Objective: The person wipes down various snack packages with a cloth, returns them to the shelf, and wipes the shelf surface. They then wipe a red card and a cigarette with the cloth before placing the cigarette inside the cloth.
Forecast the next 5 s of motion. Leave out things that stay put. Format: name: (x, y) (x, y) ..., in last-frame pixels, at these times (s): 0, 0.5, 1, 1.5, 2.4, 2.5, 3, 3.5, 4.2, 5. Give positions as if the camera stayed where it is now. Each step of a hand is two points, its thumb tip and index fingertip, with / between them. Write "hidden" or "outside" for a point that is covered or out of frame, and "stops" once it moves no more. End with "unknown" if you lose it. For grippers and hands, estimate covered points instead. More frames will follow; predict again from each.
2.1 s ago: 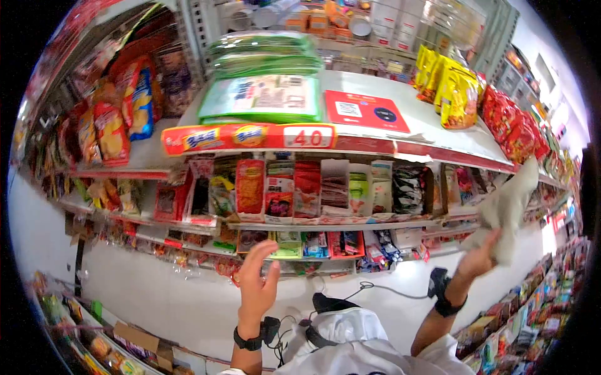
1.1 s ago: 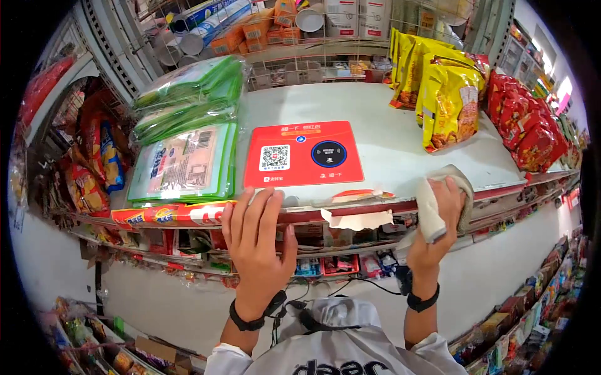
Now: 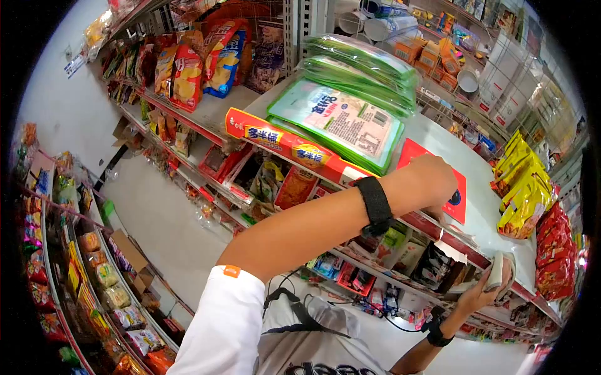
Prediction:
beige cleaning cloth: (499, 273) (498, 274) (489, 233) (494, 225) (271, 241) (223, 225) (206, 238) (268, 270) (240, 283) (211, 242)
red QR code card: (434, 180) (434, 177) (434, 174) (345, 209) (220, 248) (210, 242) (197, 246) (244, 289) (217, 280) (189, 238)
left hand: (436, 222)/(433, 194) (433, 203)/(430, 181) (438, 201)/(439, 192) (459, 173)/(450, 154) (206, 261)/(218, 246) (196, 251)/(211, 246) (187, 249)/(211, 250) (226, 287)/(256, 286) (225, 291)/(230, 281) (195, 247)/(201, 241)
right hand: (492, 268)/(505, 259) (505, 267)/(516, 263) (484, 201)/(490, 215) (493, 201)/(486, 207) (260, 247)/(280, 248) (215, 235)/(228, 222) (197, 272)/(195, 242) (256, 303)/(258, 271) (305, 144)/(309, 148) (325, 132)/(334, 136)

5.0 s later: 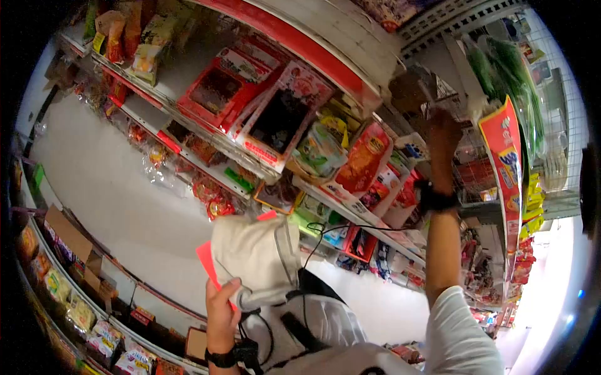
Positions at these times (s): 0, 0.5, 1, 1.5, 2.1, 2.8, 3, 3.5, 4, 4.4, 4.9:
beige cleaning cloth: (256, 260) (310, 278) (333, 312) (343, 321) (333, 357) (353, 320) (350, 317) (318, 335) (400, 337) (352, 350) (302, 327)
red QR code card: (209, 261) (233, 256) (232, 287) (225, 301) (188, 341) (238, 294) (242, 291) (228, 312) (345, 307) (288, 323) (197, 299)
white cigarette with yellow filter: hidden (326, 281) (328, 330) (333, 349) outside outside outside (317, 354) (362, 356) (327, 372) (286, 352)
left hand: (234, 278)/(230, 258) (282, 304)/(285, 282) (312, 341)/(304, 323) (308, 356)/(298, 343) outside (317, 371)/(304, 349) (320, 364)/(306, 344) (316, 370)/(307, 362) outside outside (267, 356)/(267, 340)
right hand: (432, 112)/(434, 118) (347, 294)/(349, 280) (354, 327)/(355, 319) (359, 346)/(365, 340) (361, 366)/(368, 364) outside outside (335, 338)/(328, 337) (330, 341)/(330, 334) (329, 343)/(336, 347) (311, 350)/(323, 350)

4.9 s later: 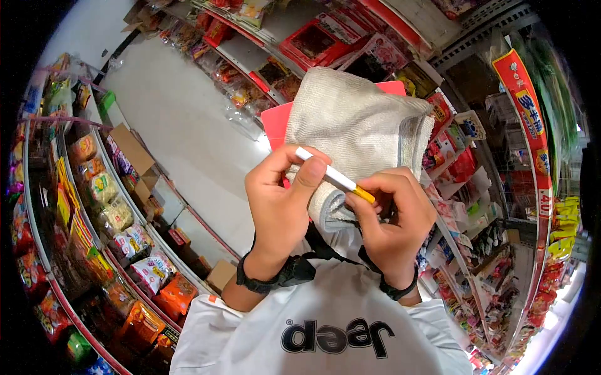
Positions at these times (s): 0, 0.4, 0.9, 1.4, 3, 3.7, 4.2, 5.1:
beige cleaning cloth: (357, 141) (361, 140) (355, 117) (393, 164) (482, 289) (488, 288) (472, 306) (443, 330)
red QR code card: (279, 127) (287, 118) (303, 118) (337, 131) (562, 231) (547, 212) stops
white cigarette with yellow filter: (335, 175) (331, 168) (343, 166) (368, 195) (552, 251) (509, 301) (476, 313) (454, 366)
left hand: (322, 158)/(324, 161) (310, 144)/(322, 154) (338, 153)/(331, 156) (371, 178)/(365, 182) (575, 233)/(573, 223) (517, 298)/(509, 294) (477, 315)/(479, 307) (447, 362)/(456, 367)
right hand: (354, 192)/(366, 184) (350, 189)/(360, 185) (360, 185)/(364, 174) (404, 181)/(432, 155) (484, 286)/(491, 276) (487, 296)/(494, 273) (474, 306)/(477, 286) (439, 340)/(440, 318)

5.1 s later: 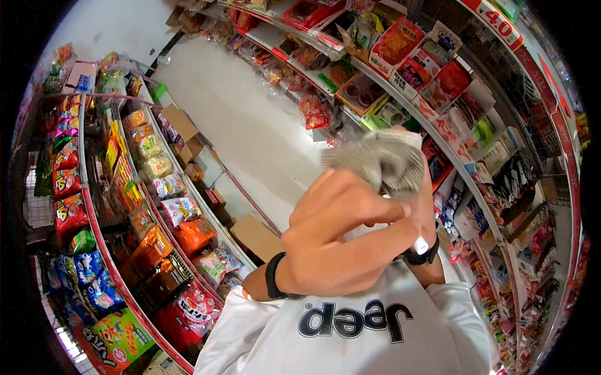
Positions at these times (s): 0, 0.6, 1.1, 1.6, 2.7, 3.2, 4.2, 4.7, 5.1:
beige cleaning cloth: (380, 161) (354, 170) (353, 181) (352, 197) (358, 167) (354, 180) (356, 162) (375, 165) (374, 165)
white cigarette with yellow filter: (413, 234) (394, 242) (387, 243) (330, 147) (328, 126) (335, 137) (342, 173) (362, 166) (366, 164)
left hand: (400, 228)/(412, 226) (382, 235)/(393, 234) (380, 225)/(357, 206) (297, 128)/(308, 118) (336, 130)/(327, 110) (339, 147)/(338, 136) (346, 175)/(345, 175) (346, 173)/(347, 182) (353, 171)/(358, 187)
right hand: (372, 172)/(367, 137) (344, 190)/(347, 171) (334, 204)/(344, 185) (344, 208)/(353, 172) (403, 151)/(359, 131) (355, 173)/(359, 165) (354, 163)/(360, 148) (384, 153)/(385, 135) (383, 151)/(382, 135)

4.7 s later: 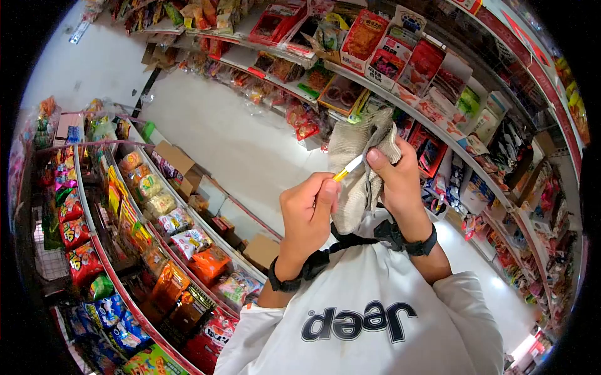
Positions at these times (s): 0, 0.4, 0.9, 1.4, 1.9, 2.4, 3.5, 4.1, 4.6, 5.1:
beige cleaning cloth: (361, 164) (360, 164) (389, 143) (385, 155) (372, 142) (364, 136) (366, 147) (363, 156) (352, 169) (320, 218)
white cigarette with yellow filter: (348, 168) (351, 165) (342, 151) (377, 173) (359, 166) (348, 165) (353, 169) (363, 176) (352, 180) (296, 189)
left hand: (333, 178)/(337, 186) (339, 175)/(349, 188) (325, 178)/(325, 172) (373, 184)/(373, 188) (353, 177)/(352, 180) (345, 175)/(340, 183) (354, 181)/(353, 185) (368, 195)/(360, 191) (351, 181)/(322, 174) (286, 200)/(289, 188)
right hand: (366, 150)/(365, 133) (366, 148)/(362, 132) (401, 123)/(391, 116) (382, 155)/(378, 144) (363, 141)/(362, 138) (356, 139)/(352, 138) (363, 141)/(358, 141) (364, 141)/(358, 141) (348, 162)/(342, 163) (316, 215)/(310, 205)

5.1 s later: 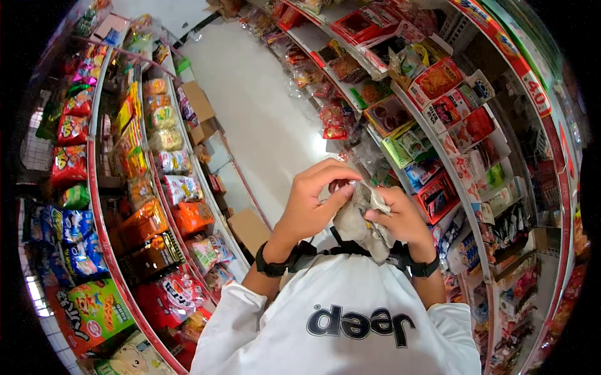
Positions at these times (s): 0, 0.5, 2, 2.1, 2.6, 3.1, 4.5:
beige cleaning cloth: (362, 217) (280, 213) (203, 81) (192, 73) (184, 53) (173, 42) (152, 31)
white cigarette with yellow filter: (355, 183) (245, 194) (174, 95) (178, 79) (162, 75) (148, 68) (150, 37)
left hand: (346, 189)/(355, 179) (232, 186)/(229, 185) (186, 87)/(179, 92) (188, 74)/(184, 79) (165, 73)/(166, 73) (150, 67)/(151, 66) (153, 33)/(156, 35)
right hand: (360, 214)/(356, 203) (273, 205)/(277, 199) (203, 77)/(204, 78) (196, 76)/(197, 75) (207, 34)/(208, 35) (196, 19)/(198, 20) (155, 28)/(153, 28)

